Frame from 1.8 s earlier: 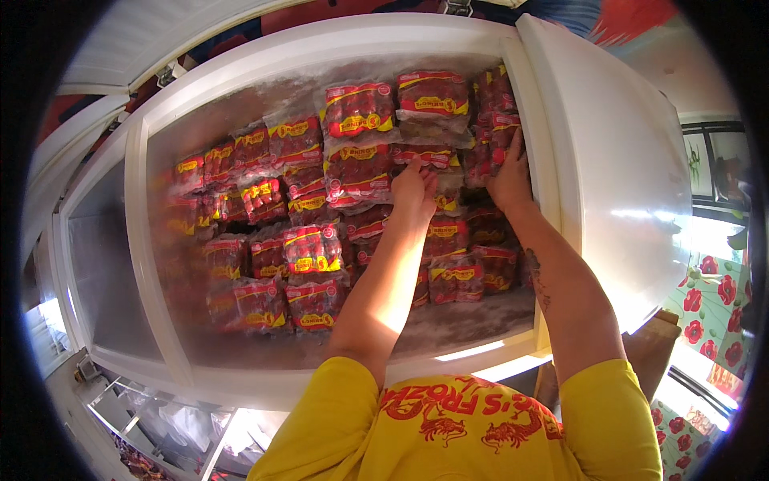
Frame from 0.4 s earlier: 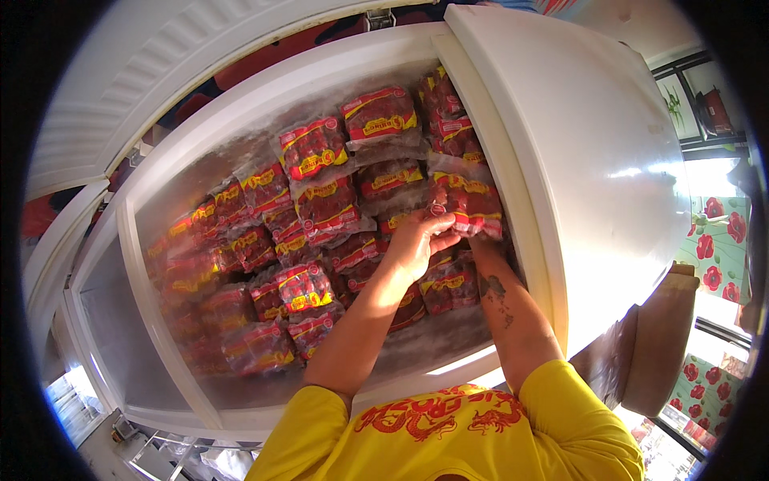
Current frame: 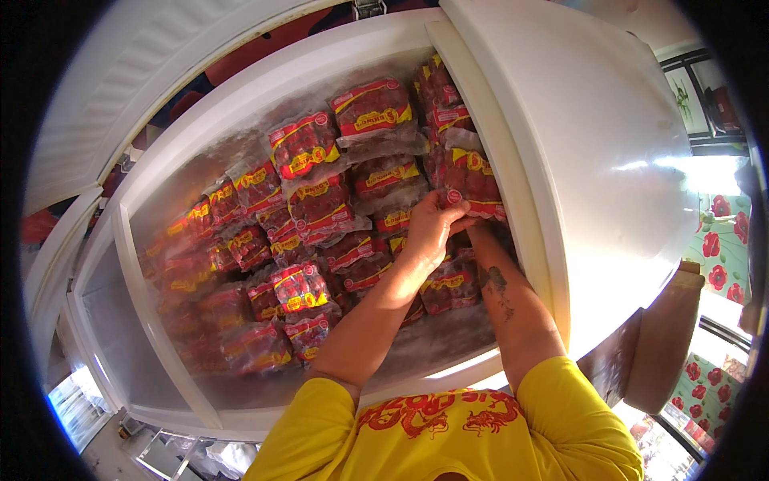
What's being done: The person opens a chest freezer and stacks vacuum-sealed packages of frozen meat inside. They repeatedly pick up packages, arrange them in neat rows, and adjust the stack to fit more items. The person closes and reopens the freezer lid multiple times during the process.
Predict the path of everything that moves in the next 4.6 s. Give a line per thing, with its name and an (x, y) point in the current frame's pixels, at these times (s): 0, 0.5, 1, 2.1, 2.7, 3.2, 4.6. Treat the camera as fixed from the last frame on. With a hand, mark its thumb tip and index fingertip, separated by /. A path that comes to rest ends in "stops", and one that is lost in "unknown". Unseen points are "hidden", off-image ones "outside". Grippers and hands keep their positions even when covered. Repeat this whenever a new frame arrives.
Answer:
red and yellow frozen sausage pack: (472, 183) (465, 156) (457, 134) (456, 150) stops
left hand: (465, 201)/(461, 192) (488, 175)/(473, 163) (480, 150)/(445, 146) (342, 305)/(332, 281) (326, 382)/(313, 368) (319, 383)/(309, 372) (342, 367)/(334, 348)
right hand: (444, 157)/(476, 138) (458, 200)/(484, 180) (451, 171)/(474, 156) (470, 214)/(457, 219) (487, 151)/(466, 135) (417, 210)/(422, 198) (407, 315)/(388, 287)

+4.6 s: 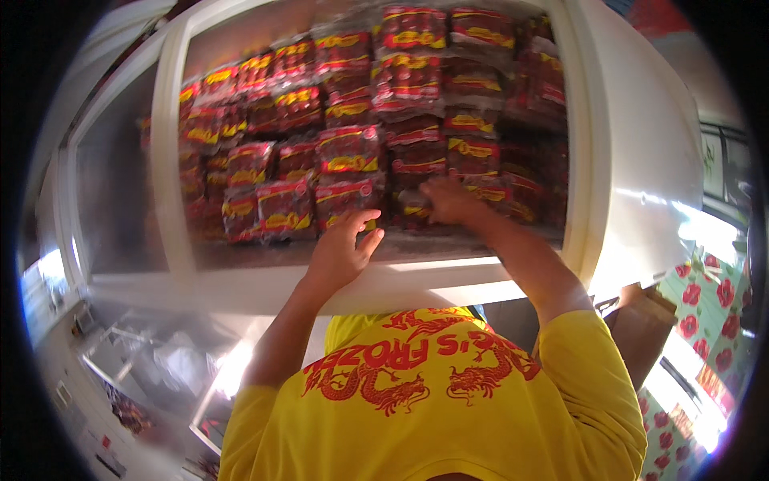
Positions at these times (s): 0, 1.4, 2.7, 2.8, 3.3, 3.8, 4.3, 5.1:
left hand: (379, 233)/(373, 213) (476, 209)/(487, 190) (463, 206)/(469, 189) (466, 210)/(470, 190) (473, 208)/(488, 186) (458, 219)/(467, 200) (469, 208)/(470, 198) (395, 69)/(377, 83)
right hand: (434, 220)/(423, 188) (505, 151)/(503, 138) (494, 215)/(506, 180) (495, 204)/(512, 171) (511, 227)/(520, 200) (479, 174)/(488, 159) (491, 160)/(496, 150) (422, 105)/(433, 92)

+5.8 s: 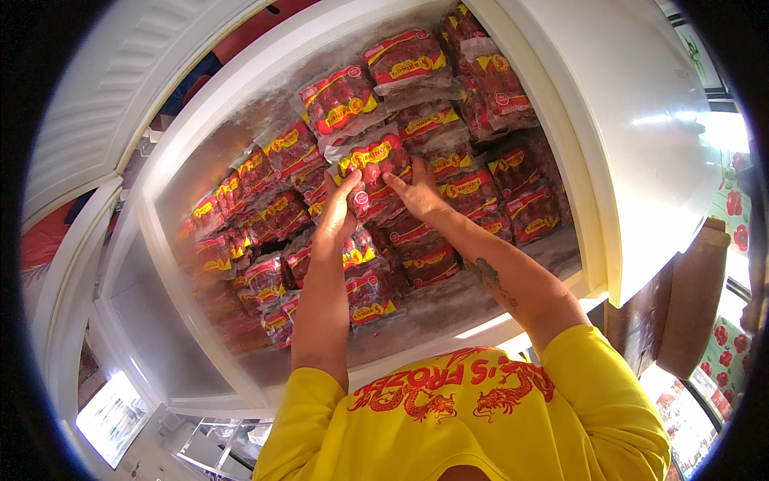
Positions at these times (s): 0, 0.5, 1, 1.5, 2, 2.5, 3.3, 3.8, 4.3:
red and yellow frozen sausage packs: (374, 172) (374, 236) (471, 204) (523, 169) (522, 169) (523, 176) (519, 171) stops
red and yellow frozen sausage packs: (429, 121) (429, 121) (429, 121) (429, 121) (429, 121) (429, 121) (429, 121) (418, 128) (421, 166)
left hand: (355, 173)/(343, 170) (347, 241)/(348, 212) (457, 215)/(440, 182) (516, 181)/(500, 167) (540, 161)/(541, 132) (543, 157)/(546, 146) (531, 162)/(530, 154) (397, 131)/(403, 135) (405, 154)/(412, 150)
right hand: (382, 176)/(413, 155) (377, 254)/(382, 193) (480, 211)/(493, 159) (527, 170)/(541, 148) (530, 170)/(549, 150) (513, 207)/(541, 157) (532, 188)/(541, 148) (431, 107)/(428, 113) (431, 164)/(432, 159)

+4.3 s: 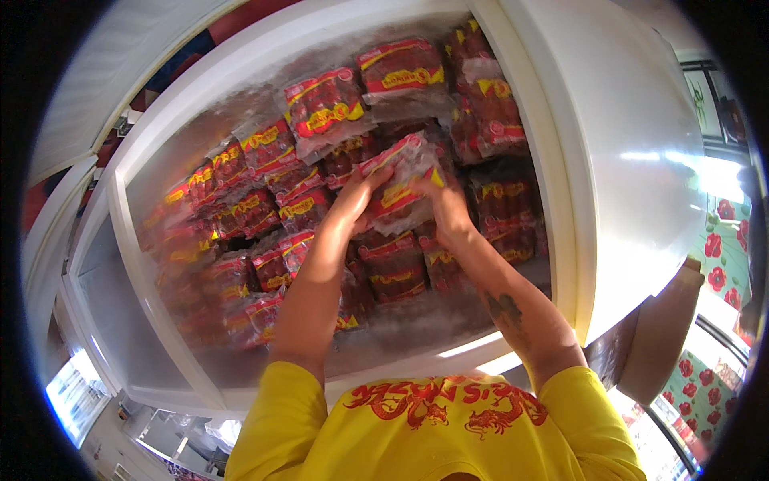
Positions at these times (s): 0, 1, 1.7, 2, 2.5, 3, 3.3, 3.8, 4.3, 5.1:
red and yellow frozen sausage packs: (402, 182) (514, 245) (511, 238) (519, 224) (506, 244) hidden hidden hidden hidden hidden
red and yellow frozen sausage packs: (324, 105) (324, 105) (324, 105) (324, 105) (324, 105) (324, 105) (331, 100) (343, 102) (329, 118) (511, 190)
bunch of red and yellow frozen sausage packs: (401, 69) (401, 69) (401, 69) (401, 69) (401, 69) (401, 69) (405, 67) (409, 64) (410, 62) (523, 306)
left hand: (388, 166)/(395, 163) (497, 245)/(485, 223) (520, 183)/(515, 170) (534, 183)/(528, 173) (530, 196)/(524, 174) (393, 123)/(379, 123) (311, 106)/(301, 108) (360, 98)/(313, 100) (333, 124)/(319, 102) (514, 203)/(498, 171)
right hand: (413, 181)/(414, 174) (510, 260)/(519, 224) (504, 261)/(520, 219) (501, 263)/(524, 224) (498, 266)/(523, 224) (422, 122)/(417, 127) (427, 50)/(408, 56) (416, 49)/(408, 51) (413, 53)/(411, 52) (544, 326)/(526, 298)

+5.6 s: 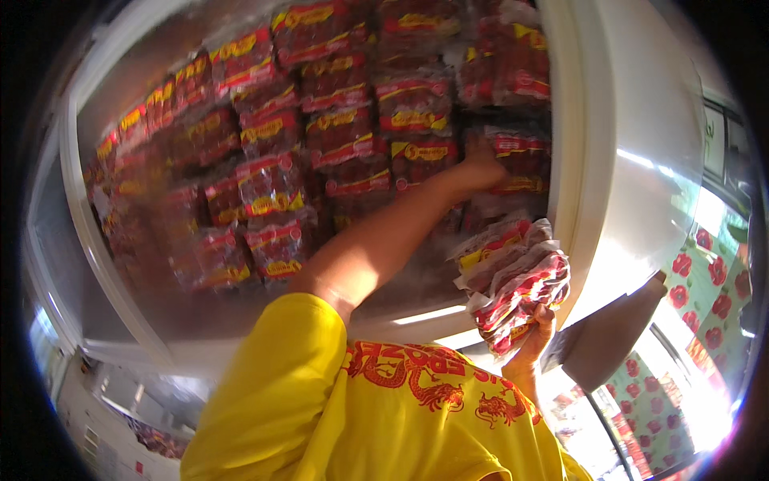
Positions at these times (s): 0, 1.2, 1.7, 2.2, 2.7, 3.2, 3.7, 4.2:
bunch of red and yellow frozen sausage packs: (514, 283) (507, 220) (501, 219) (410, 196) (397, 197) (492, 188) (516, 172) (516, 169)
left hand: (519, 173)/(492, 135) (512, 139)/(523, 138) (486, 129)/(492, 124) (368, 188)/(390, 154) (359, 194)/(340, 155) (482, 196)/(475, 164) (529, 188)/(488, 145) (516, 173)/(473, 132)
right hand: (538, 308)/(523, 290) (531, 243)/(512, 207) (522, 238)/(511, 204) (442, 208)/(415, 180) (422, 214)/(405, 188) (494, 247)/(545, 216) (505, 231)/(538, 195) (499, 218)/(537, 177)

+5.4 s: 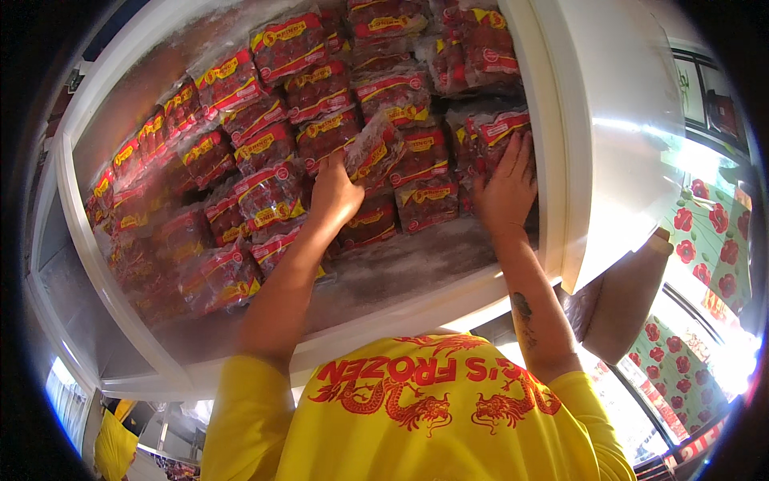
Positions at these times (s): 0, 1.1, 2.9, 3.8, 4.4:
red and yellow frozen sausage pack: (371, 152) (496, 150) (489, 165) (505, 147) (520, 151)
left hand: (359, 177)/(340, 148) (500, 152)/(505, 107) (513, 124)/(511, 115) (480, 126)/(447, 113) (514, 141)/(470, 120)
right hand: (479, 172)/(518, 133) (463, 167)/(481, 144) (535, 161)/(514, 151) (498, 197)/(494, 185) (582, 172)/(571, 152)

